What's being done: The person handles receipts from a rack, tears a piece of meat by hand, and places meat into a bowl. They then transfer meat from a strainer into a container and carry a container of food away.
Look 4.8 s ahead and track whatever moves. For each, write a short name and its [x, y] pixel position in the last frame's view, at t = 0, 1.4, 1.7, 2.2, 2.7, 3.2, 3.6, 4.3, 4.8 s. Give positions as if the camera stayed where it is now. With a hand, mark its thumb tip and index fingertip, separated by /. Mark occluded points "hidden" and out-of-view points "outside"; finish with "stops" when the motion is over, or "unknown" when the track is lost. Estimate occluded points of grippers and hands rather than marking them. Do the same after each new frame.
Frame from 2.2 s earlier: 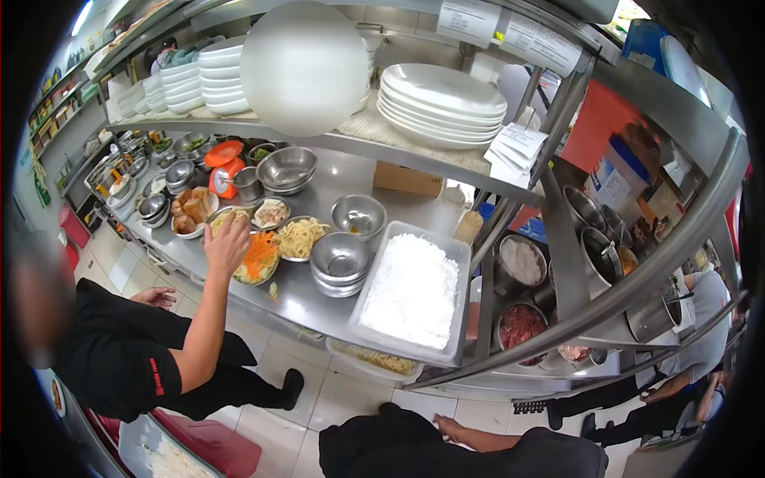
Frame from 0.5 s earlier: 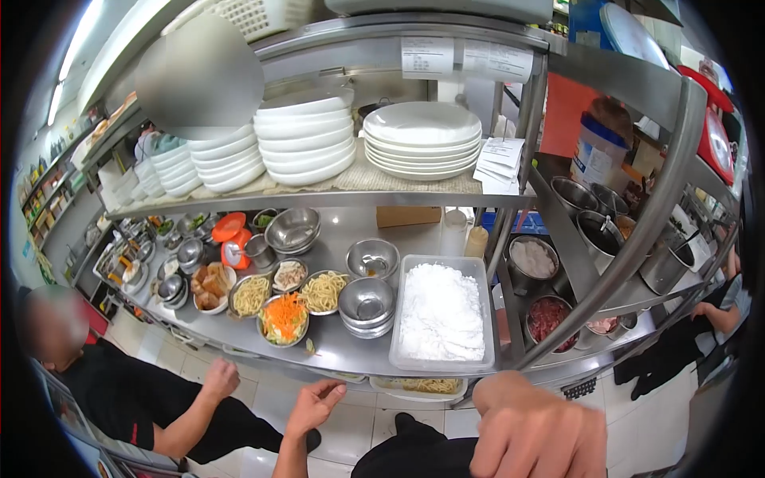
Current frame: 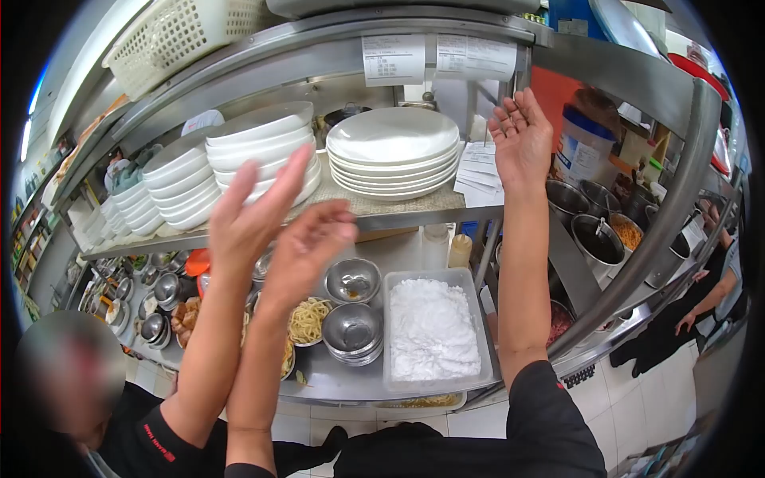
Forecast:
white paper order receipt: [393, 60] [393, 60] [393, 60] [393, 60] [383, 71] [204, 137] [144, 153] [106, 186] hidden
white paper order receipt: [476, 57] [476, 57] [476, 57] [472, 57] [443, 72] [244, 135] [167, 135] [167, 129] hidden
left hand: [348, 227]/[347, 204] [419, 392]/[422, 386] [418, 359]/[420, 352] [370, 68]/[362, 81] [373, 82]/[379, 81] [204, 151]/[213, 145] [135, 156]/[142, 156] [112, 214]/[118, 212] [112, 344]/[112, 340]
right hand: [532, 93]/[517, 92] [526, 117]/[515, 107] [502, 62]/[485, 65] [482, 60]/[490, 60] [449, 80]/[445, 83] [247, 135]/[253, 136] [163, 136]/[170, 138] [166, 136]/[191, 121] [50, 280]/[48, 250]

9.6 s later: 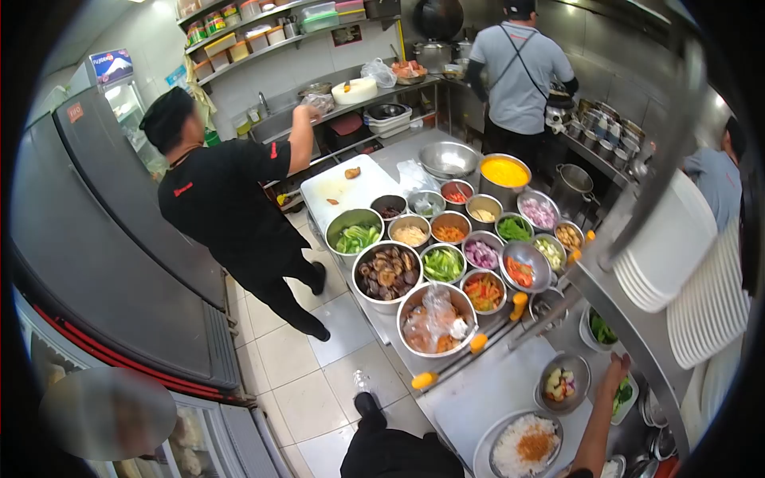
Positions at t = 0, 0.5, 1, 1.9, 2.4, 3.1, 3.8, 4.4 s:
small piece of browned meat: [353, 172] [353, 172] [353, 172] [342, 162] [332, 151] [316, 144] [318, 140] [329, 143]
left hand: [325, 476]/[327, 477] [292, 245]/[291, 247] [311, 210]/[309, 208] [334, 156]/[338, 161] [324, 142]/[332, 147] [312, 132]/[318, 133] [311, 132]/[320, 130] [319, 133]/[327, 132]
right hand: [615, 351]/[623, 349] [459, 292]/[466, 288] [355, 169]/[359, 168] [341, 157]/[346, 157] [332, 136]/[333, 141] [319, 122]/[322, 122] [319, 124]/[322, 128] [329, 133]/[333, 137]

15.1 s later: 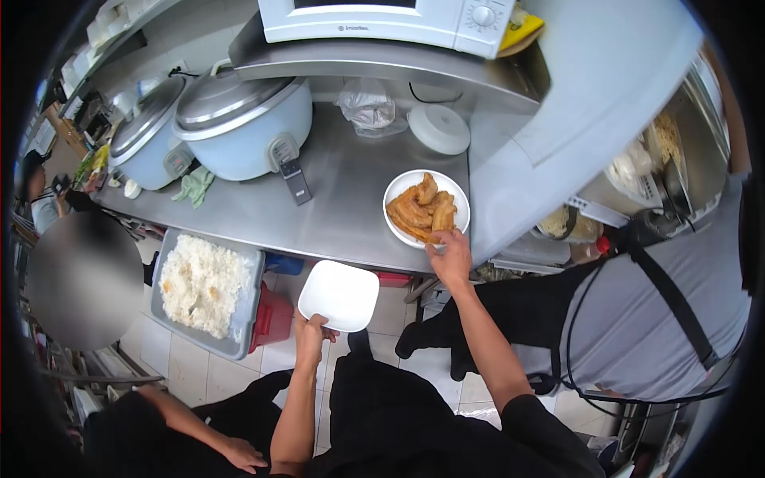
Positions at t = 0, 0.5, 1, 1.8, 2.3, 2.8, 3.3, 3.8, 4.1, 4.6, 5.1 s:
white square bowl: [338, 296] [344, 226] [345, 224] [344, 224] [347, 225] [353, 225] [354, 227] [351, 221] [364, 232] [352, 227] [352, 227]
strip of fried pork belly: [443, 215] [435, 185] [447, 210] [440, 200] [444, 194] [438, 197] [436, 197] [415, 201] [427, 201] [435, 192] [437, 188]
left hand: [323, 316]/[319, 300] [327, 243]/[325, 233] [328, 241]/[328, 227] [330, 238]/[329, 220] [331, 242]/[329, 227] [332, 237]/[338, 238] [331, 242]/[333, 236] [329, 237]/[331, 229] [343, 251]/[343, 249] [331, 244]/[333, 235] [330, 240]/[332, 231]
right hand: [429, 246]/[436, 231] [418, 216]/[431, 197] [440, 196]/[451, 185] [448, 190]/[447, 193] [456, 178]/[454, 181] [446, 184]/[446, 190] [439, 188]/[440, 189] [419, 212]/[423, 204] [413, 221]/[415, 215] [446, 197]/[449, 182] [445, 188]/[452, 186]

